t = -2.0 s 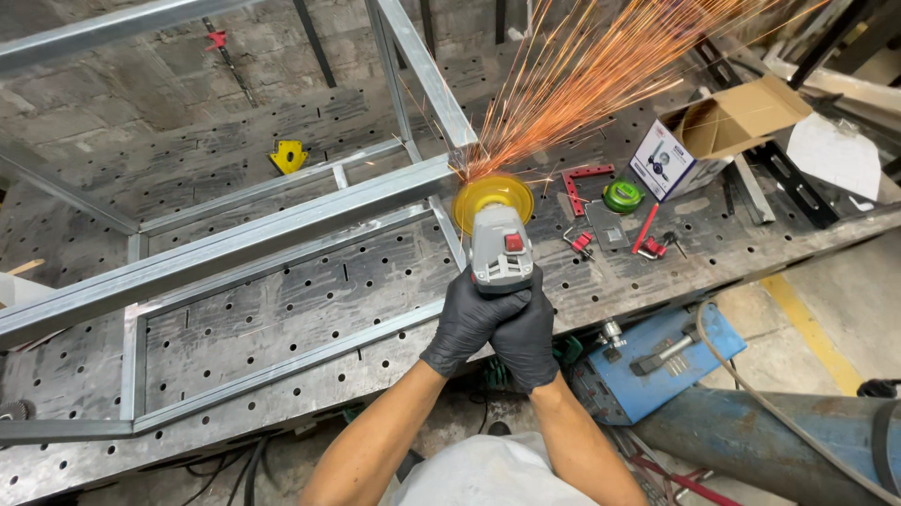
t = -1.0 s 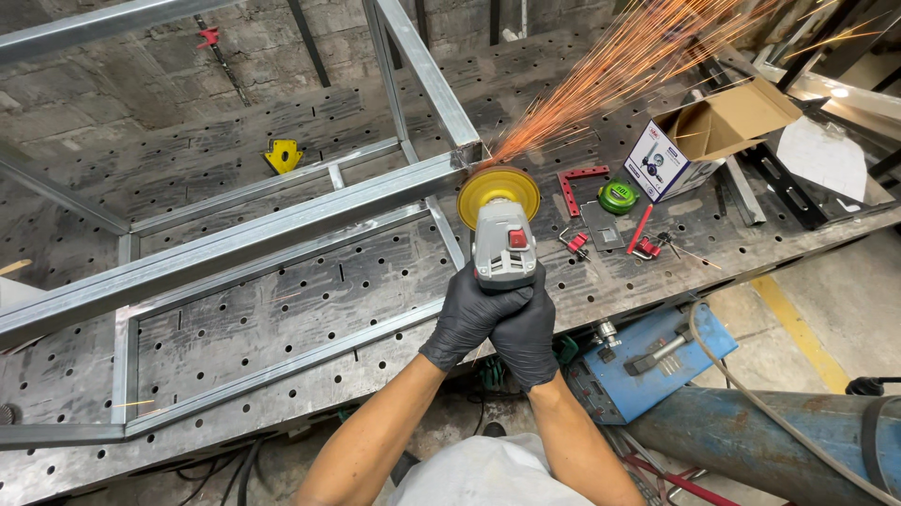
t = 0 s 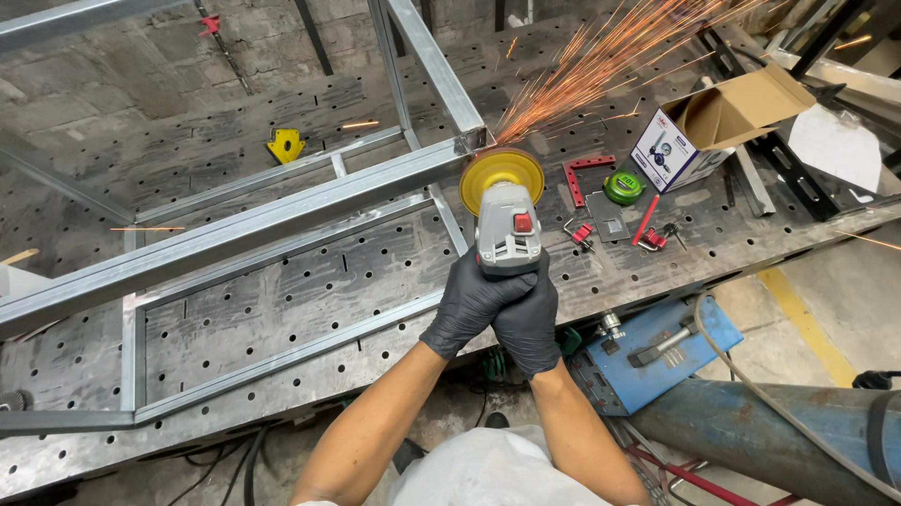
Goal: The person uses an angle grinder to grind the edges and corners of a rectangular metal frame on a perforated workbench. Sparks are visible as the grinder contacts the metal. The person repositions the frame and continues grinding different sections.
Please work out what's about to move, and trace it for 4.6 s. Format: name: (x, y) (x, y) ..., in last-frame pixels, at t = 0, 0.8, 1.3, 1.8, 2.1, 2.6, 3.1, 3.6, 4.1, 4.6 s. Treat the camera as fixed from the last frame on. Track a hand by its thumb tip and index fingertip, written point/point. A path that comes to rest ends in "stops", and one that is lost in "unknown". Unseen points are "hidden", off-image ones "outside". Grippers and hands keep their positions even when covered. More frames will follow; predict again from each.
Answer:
gray angle grinder with yellow disc: (507, 216) (506, 214) (503, 215) (504, 219) (505, 220) (518, 232) (505, 219) stops
left hand: (534, 281)/(516, 244) (535, 281)/(515, 245) (534, 279)/(514, 246) (533, 279)/(512, 248) (538, 280)/(517, 250) (553, 289)/(530, 264) (543, 276)/(517, 246) stops
right hand: (510, 269)/(517, 248) (523, 268)/(518, 248) (516, 267)/(515, 246) (508, 271)/(511, 249) (516, 271)/(517, 250) (518, 283)/(530, 267) (510, 276)/(523, 251) stops

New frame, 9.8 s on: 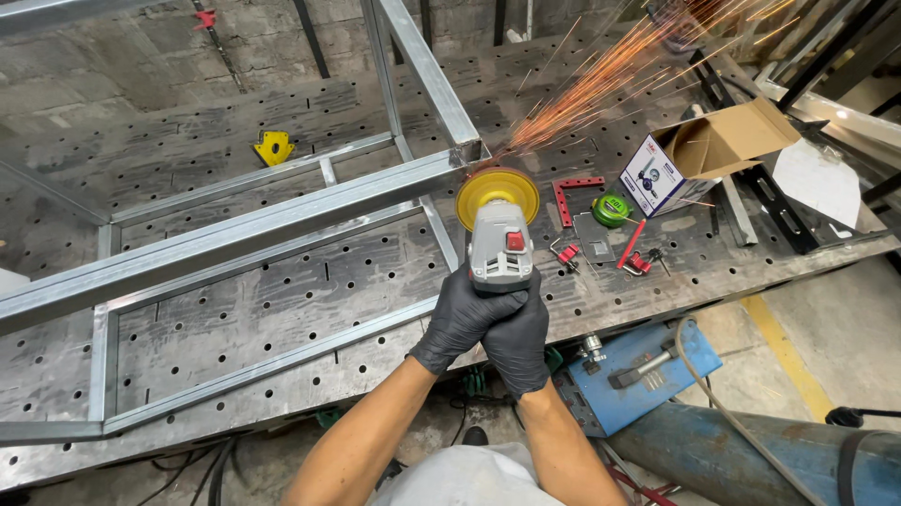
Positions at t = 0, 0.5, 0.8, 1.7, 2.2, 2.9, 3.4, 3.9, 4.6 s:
gray angle grinder with yellow disc: (500, 235) (498, 235) (501, 230) (501, 225) (500, 225) (498, 225) (482, 247) (478, 239) (484, 237)
left hand: (525, 298)/(507, 264) (524, 298)/(507, 265) (527, 293)/(507, 259) (529, 289)/(508, 255) (527, 290)/(509, 256) (525, 292)/(507, 258) (517, 306)/(490, 282) (517, 297)/(489, 275) (523, 297)/(495, 272)
right hand: (503, 291)/(511, 263) (499, 292)/(510, 266) (499, 287)/(512, 260) (510, 281)/(510, 256) (503, 281)/(510, 259) (503, 283)/(508, 260) (486, 304)/(492, 280) (479, 302)/(492, 265) (483, 298)/(496, 263)

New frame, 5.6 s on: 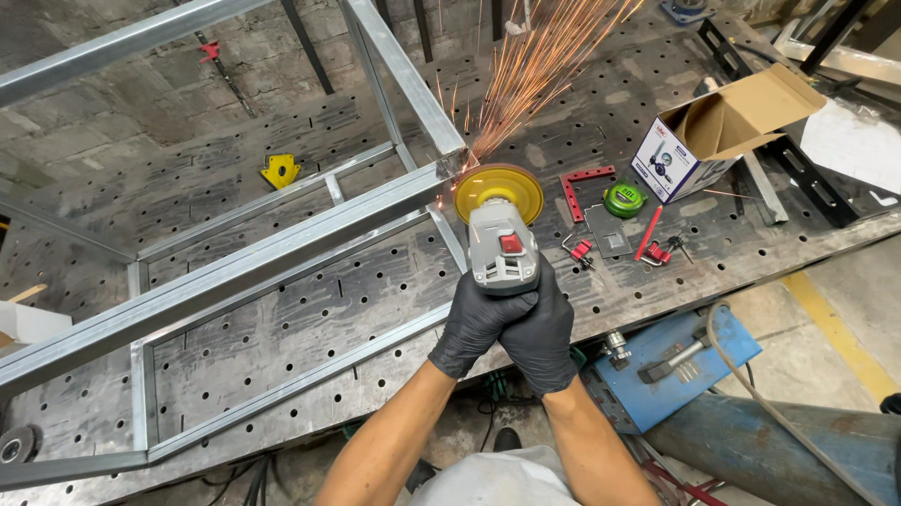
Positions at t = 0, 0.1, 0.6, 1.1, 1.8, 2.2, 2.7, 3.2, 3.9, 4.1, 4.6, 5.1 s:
right hand: (510, 292)/(528, 254) (510, 293)/(528, 256) (513, 293)/(531, 255) (524, 288)/(537, 255) (529, 293)/(533, 259) (535, 292)/(538, 258) (541, 290)/(535, 262) (523, 292)/(534, 263) (536, 286)/(532, 258) stops

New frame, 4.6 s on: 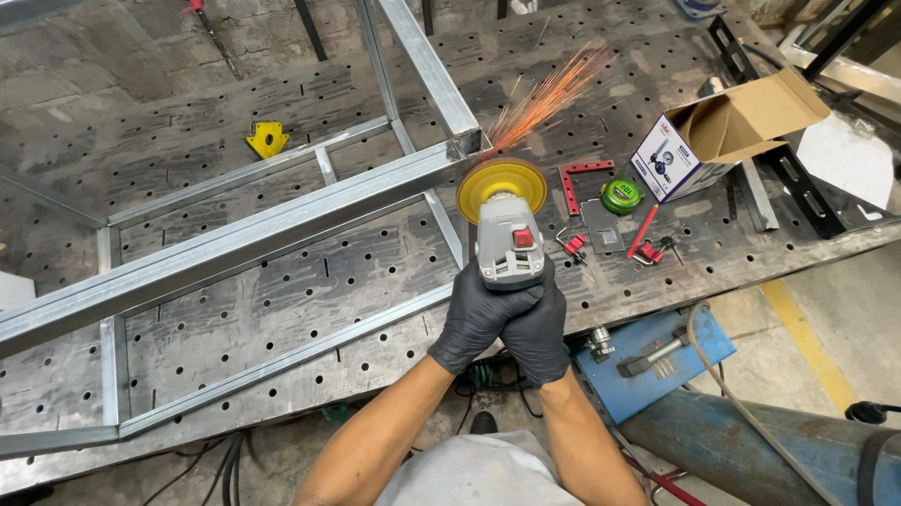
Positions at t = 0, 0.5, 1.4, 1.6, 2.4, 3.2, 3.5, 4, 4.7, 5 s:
gray angle grinder with yellow disc: (507, 229) (507, 228) (508, 226) (506, 226) (505, 227) (505, 222) (508, 220) (530, 238) (531, 237) (520, 221)
left hand: (545, 291)/(519, 256) (542, 287)/(513, 256) (542, 287)/(515, 256) (542, 286)/(515, 255) (536, 290)/(511, 252) (539, 286)/(512, 250) (542, 285)/(514, 249) (558, 303)/(537, 268) (559, 298)/(529, 266) (545, 288)/(517, 251)
right hand: (529, 281)/(526, 249) (531, 274)/(519, 248) (525, 275)/(522, 250) (518, 278)/(521, 252) (528, 274)/(520, 246) (525, 273)/(523, 244) (519, 276)/(524, 247) (506, 298)/(523, 272) (505, 298)/(515, 271) (503, 284)/(509, 258)

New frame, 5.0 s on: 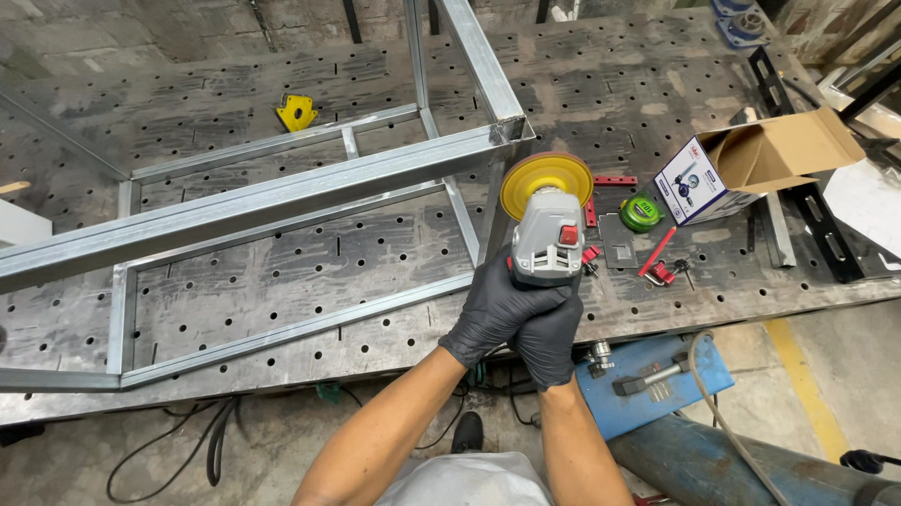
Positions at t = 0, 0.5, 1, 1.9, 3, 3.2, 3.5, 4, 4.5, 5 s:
right hand: (522, 286)/(532, 261) (528, 273)/(533, 249) (544, 272)/(546, 248) (551, 274)/(551, 246) (553, 275)/(552, 250) (549, 274)/(548, 250) (544, 273)/(548, 252) (542, 269)/(546, 252) (561, 270)/(553, 243) (555, 264)/(546, 239)

